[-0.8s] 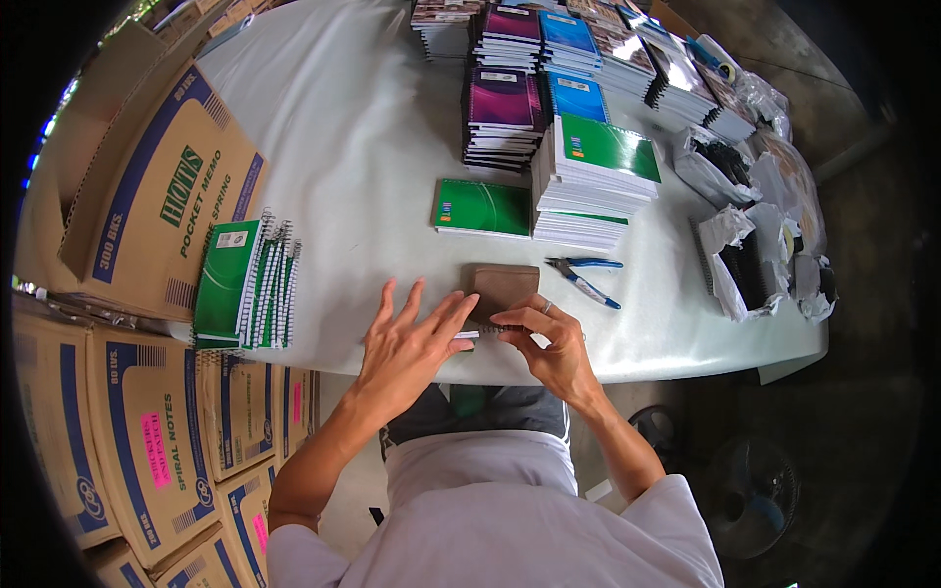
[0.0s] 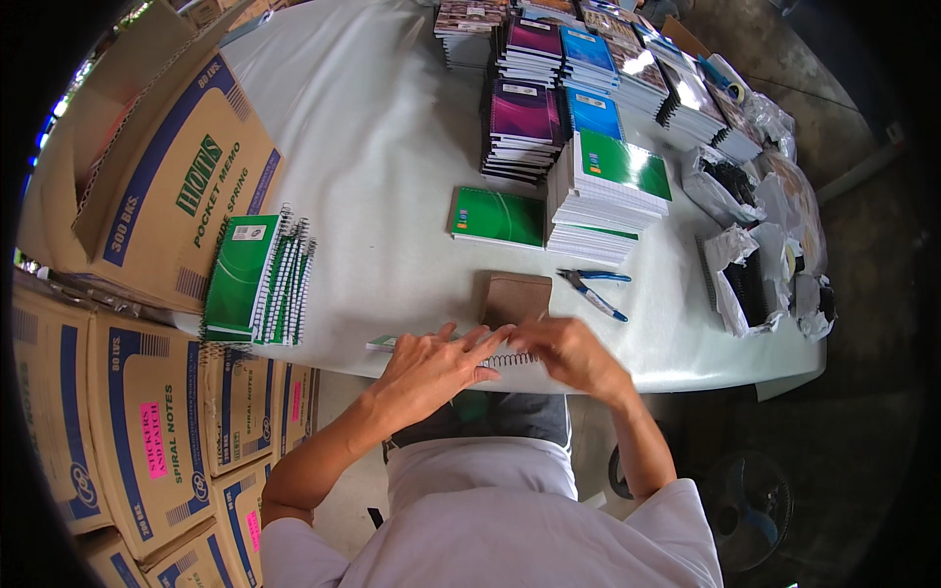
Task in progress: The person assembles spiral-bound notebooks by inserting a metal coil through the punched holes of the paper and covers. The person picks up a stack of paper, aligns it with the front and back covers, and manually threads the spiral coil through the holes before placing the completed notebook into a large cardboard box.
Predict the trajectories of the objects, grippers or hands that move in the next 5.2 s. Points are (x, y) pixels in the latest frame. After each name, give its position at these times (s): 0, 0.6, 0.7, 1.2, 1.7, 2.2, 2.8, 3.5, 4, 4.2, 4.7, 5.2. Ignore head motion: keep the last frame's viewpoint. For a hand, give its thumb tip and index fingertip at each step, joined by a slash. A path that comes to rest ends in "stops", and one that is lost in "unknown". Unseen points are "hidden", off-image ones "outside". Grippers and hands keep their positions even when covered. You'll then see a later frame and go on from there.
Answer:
green notebook: (426, 347) (439, 342) (444, 341) (436, 330) (435, 328) (419, 322) (445, 326) (432, 319) (438, 317) (427, 266) (442, 282) (444, 283)
metal spiral coil: (509, 360) (515, 353) (517, 343) (504, 332) (497, 329) (471, 332) (465, 319) (431, 311) (437, 314) (430, 279) (460, 290) (463, 289)
brown pad: (516, 300) (490, 335) (487, 316) (463, 308) (457, 319) (428, 308) (402, 311) (436, 270) stops
blue-handled pliers: (591, 287) (591, 287) (591, 287) (591, 287) (591, 287) (591, 287) (591, 287) (591, 287) (591, 287) (581, 282) (486, 345) (484, 343)
left hand: (482, 384)/(503, 327) (461, 364)/(449, 267) (461, 359)/(450, 262) (439, 344)/(426, 246) (430, 340)/(418, 251) (423, 338)/(378, 242) (416, 328)/(331, 250) (410, 328)/(399, 279) (417, 331)/(418, 285) (404, 318)/(390, 260) (450, 334)/(451, 286) (422, 340)/(449, 281)
right hand: (525, 355)/(516, 334) (534, 355)/(496, 332) (507, 343)/(483, 317) (510, 331)/(467, 310) (496, 334)/(454, 312) (461, 331)/(432, 303) (432, 328)/(405, 301) (421, 320)/(425, 294) (467, 308)/(451, 293) (589, 300)/(590, 272) (493, 374)/(479, 340) (489, 368)/(474, 337)

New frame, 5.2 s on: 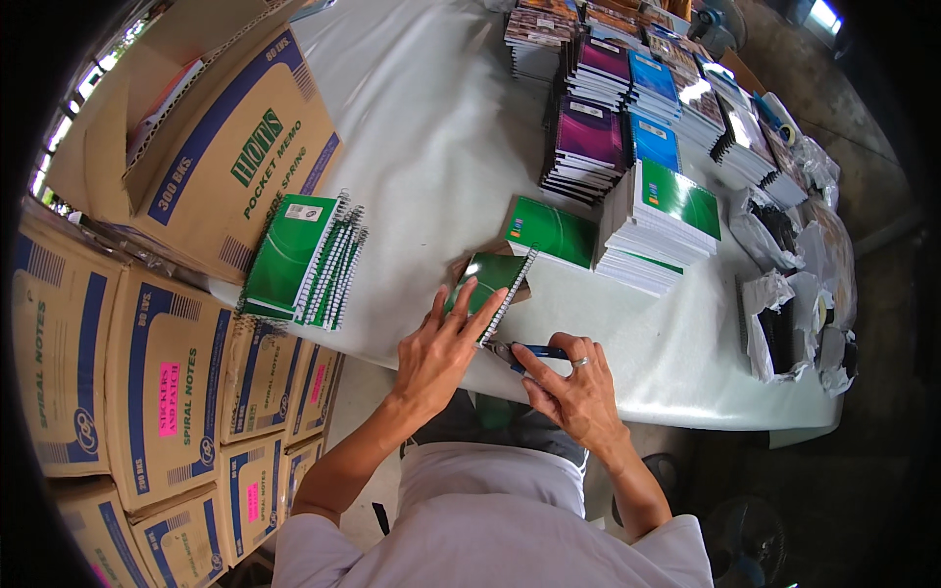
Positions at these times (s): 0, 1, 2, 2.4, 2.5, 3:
green notebook: (490, 290) (280, 243) (282, 252) stops
metal spiral coil: (507, 298) (315, 245) (307, 253) stops
brown pad: (491, 281) (491, 281) (461, 263) (449, 265) stops
blue-handled pliers: (526, 356) (605, 324) stops
left hand: (461, 343)/(499, 290) (364, 309)/(364, 242) (449, 296)/(463, 266) (483, 286)/(509, 259) (485, 284)/(511, 257) (496, 271)/(520, 249)
right hand: (525, 380)/(516, 348) (536, 259)/(513, 233) (542, 253)/(516, 239) (535, 256)/(516, 236) (536, 253)/(517, 234) (552, 227)/(554, 202)

